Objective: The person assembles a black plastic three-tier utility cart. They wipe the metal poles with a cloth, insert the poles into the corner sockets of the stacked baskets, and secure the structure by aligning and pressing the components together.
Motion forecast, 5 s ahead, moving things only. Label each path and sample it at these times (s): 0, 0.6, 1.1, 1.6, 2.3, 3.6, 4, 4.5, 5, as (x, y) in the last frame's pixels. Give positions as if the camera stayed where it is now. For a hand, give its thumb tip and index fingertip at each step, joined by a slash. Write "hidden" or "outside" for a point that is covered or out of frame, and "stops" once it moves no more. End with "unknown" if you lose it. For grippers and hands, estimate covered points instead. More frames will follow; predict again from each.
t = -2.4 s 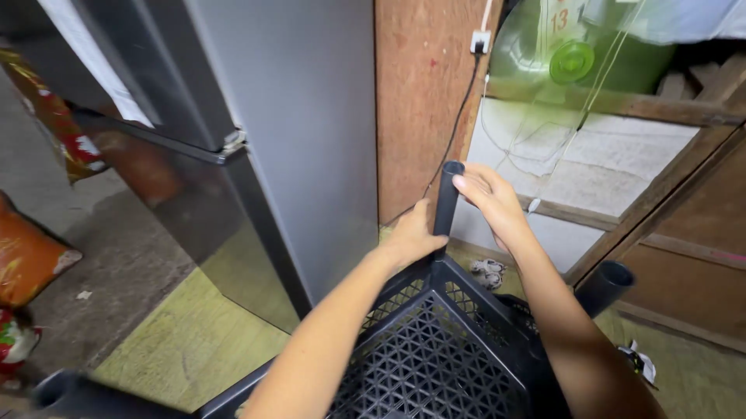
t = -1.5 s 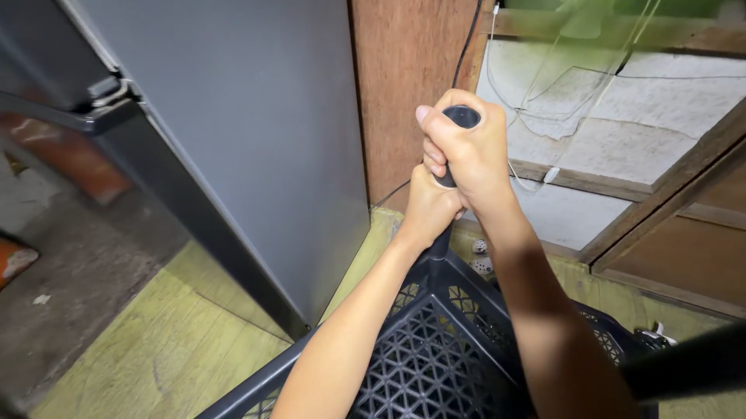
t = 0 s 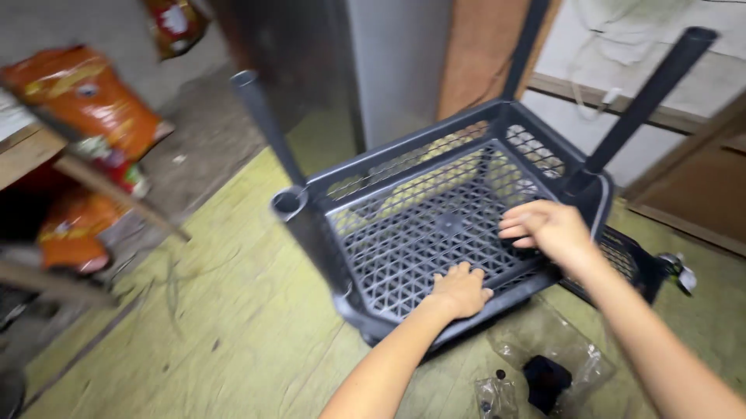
black plastic tiered cart: (449, 227) (448, 231) (418, 247) (411, 258) (401, 256) (421, 240) (464, 267) (473, 268) (448, 242)
left hand: (491, 295)/(480, 276) (405, 350)/(416, 332) (309, 332)/(315, 325) (337, 313)/(335, 298) (322, 322)/(322, 302) (319, 305)/(332, 274) (545, 280)/(530, 246) (561, 278)/(536, 265) (568, 282)/(542, 265)
right hand: (524, 213)/(510, 216) (379, 276)/(371, 277) (393, 294)/(398, 300) (390, 302)/(393, 312) (386, 310)/(392, 315) (471, 305)/(477, 303) (456, 335)/(449, 336) (557, 323)/(554, 321) (623, 124)/(627, 115)

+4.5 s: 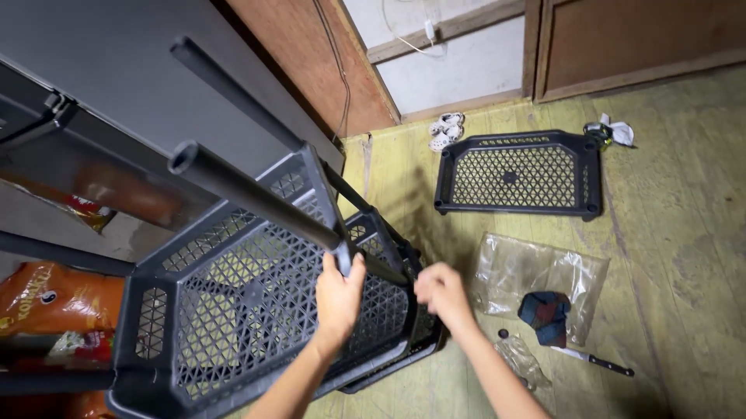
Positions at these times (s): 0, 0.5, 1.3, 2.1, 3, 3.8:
black plastic tiered cart: (262, 305) (237, 291) (240, 298) (251, 303) (250, 304) (263, 301)
black tube pole: (237, 95) (237, 95) (237, 95) (305, 112) (273, 107) (273, 107)
left hand: (358, 256)/(343, 253) (364, 256)/(345, 251) (328, 354)/(309, 288) (341, 356)/(326, 309) (345, 359)/(329, 307) (337, 357)/(327, 313)
right hand: (426, 281)/(421, 280) (259, 107)/(260, 95) (314, 228)/(313, 180) (178, 174)/(152, 123) (190, 196)/(181, 151) (289, 270)/(290, 268)

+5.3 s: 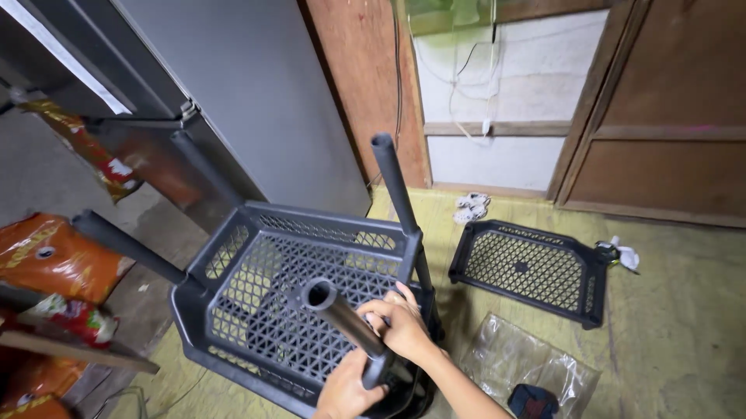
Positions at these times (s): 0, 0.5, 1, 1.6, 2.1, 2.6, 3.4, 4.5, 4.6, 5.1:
black plastic tiered cart: (305, 303) (276, 299) (291, 290) (318, 282) (294, 318) stops
left hand: (385, 393)/(374, 341) (339, 316)/(352, 311) (363, 250)/(367, 238) (381, 233)/(386, 225) (390, 194)/(391, 191) (401, 205)/(395, 185) (381, 185)/(378, 155) (424, 395)/(435, 373) (432, 388)/(439, 362) (447, 304)/(441, 296)
right hand: (375, 321)/(362, 315) (436, 281)/(428, 269) (413, 238)/(396, 245) (364, 216)/(378, 233) (430, 208)/(433, 208) (426, 226)/(437, 229) (432, 234)/(461, 204) (403, 346)/(391, 337) (439, 339)/(428, 330) (495, 336)/(483, 331)

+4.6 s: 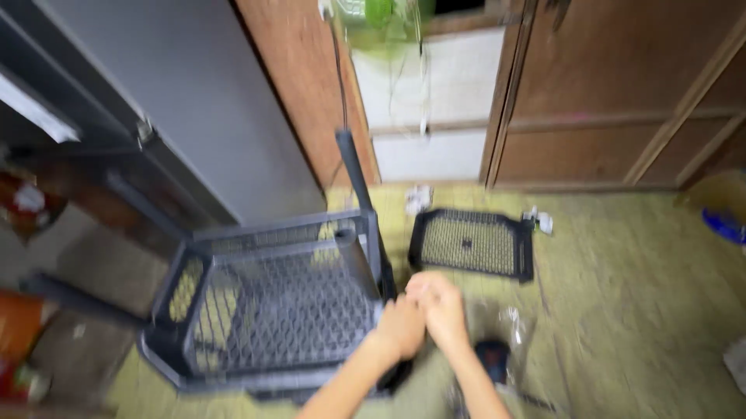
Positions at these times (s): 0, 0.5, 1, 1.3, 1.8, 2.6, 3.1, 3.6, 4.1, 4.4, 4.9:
black plastic tiered cart: (280, 308) (280, 308) (280, 308) (280, 308) (285, 292) (285, 297) (293, 296) (299, 288) (299, 294) (301, 287) (292, 288)
left hand: (415, 327)/(417, 308) (416, 265)/(410, 260) (397, 225)/(374, 217) (403, 230)/(380, 213) (397, 232)/(380, 210) (381, 243)/(365, 228) (345, 259)/(330, 233) (348, 242)/(327, 226) (354, 231)/(330, 214) (360, 230)/(343, 224) (391, 250)/(380, 225)
right hand: (418, 286)/(409, 281) (456, 285)/(446, 283) (452, 313)/(443, 313) (450, 311)/(442, 311) (435, 285)/(427, 285) (376, 232)/(376, 217) (356, 241)/(357, 227) (353, 232)/(353, 218) (367, 236)/(364, 225) (365, 242)/(353, 245) (393, 239)/(383, 241)

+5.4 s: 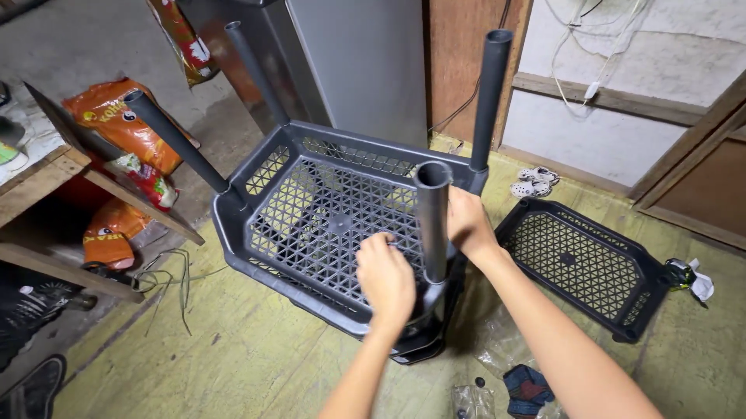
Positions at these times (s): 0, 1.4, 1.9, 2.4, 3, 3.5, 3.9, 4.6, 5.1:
black plastic tiered cart: (344, 233) (361, 230) (368, 239) (383, 245) (378, 216) (376, 232) (391, 232) (437, 229) (441, 228)
left hand: (391, 254)/(390, 245) (399, 264)/(389, 256) (399, 263)/(386, 257) (370, 237)/(338, 230) (390, 245)/(346, 243) (391, 254)/(357, 250) (399, 250)/(397, 238) (405, 253)/(413, 242) (403, 256)/(410, 246)
right hand: (439, 203)/(437, 201) (419, 228)/(412, 212) (420, 226)/(414, 209) (416, 189)/(412, 148) (423, 203)/(414, 166) (429, 226)/(421, 207) (428, 209)/(425, 206) (445, 277)/(444, 258) (443, 276)/(447, 259)

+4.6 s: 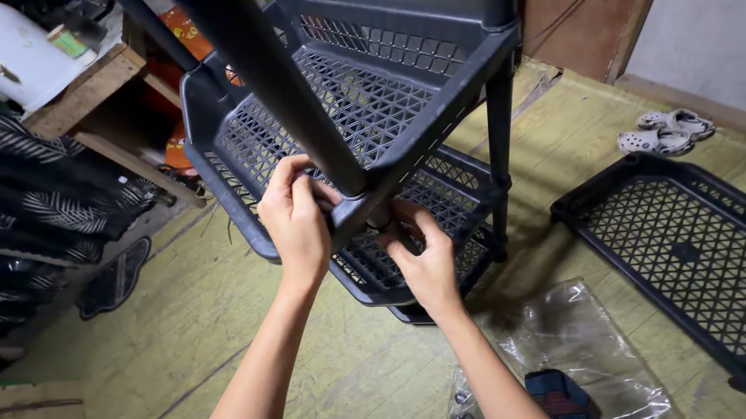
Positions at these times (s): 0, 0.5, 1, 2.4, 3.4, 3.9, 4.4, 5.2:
black plastic tiered cart: (356, 145) (348, 138) (266, 133) (236, 85) outside outside outside (246, 124)
left hand: (300, 177)/(322, 163) (301, 182)/(321, 171) (330, 220)/(310, 171) (344, 211)/(328, 183) (303, 167)/(303, 159) (294, 165)/(270, 160) outside (225, 202)/(214, 184)
right hand: (384, 236)/(392, 207) (374, 233)/(386, 207) (359, 221)/(373, 196) (403, 188)/(403, 171) (333, 137)/(342, 110) (337, 132)/(350, 98) outside (183, 70)/outside

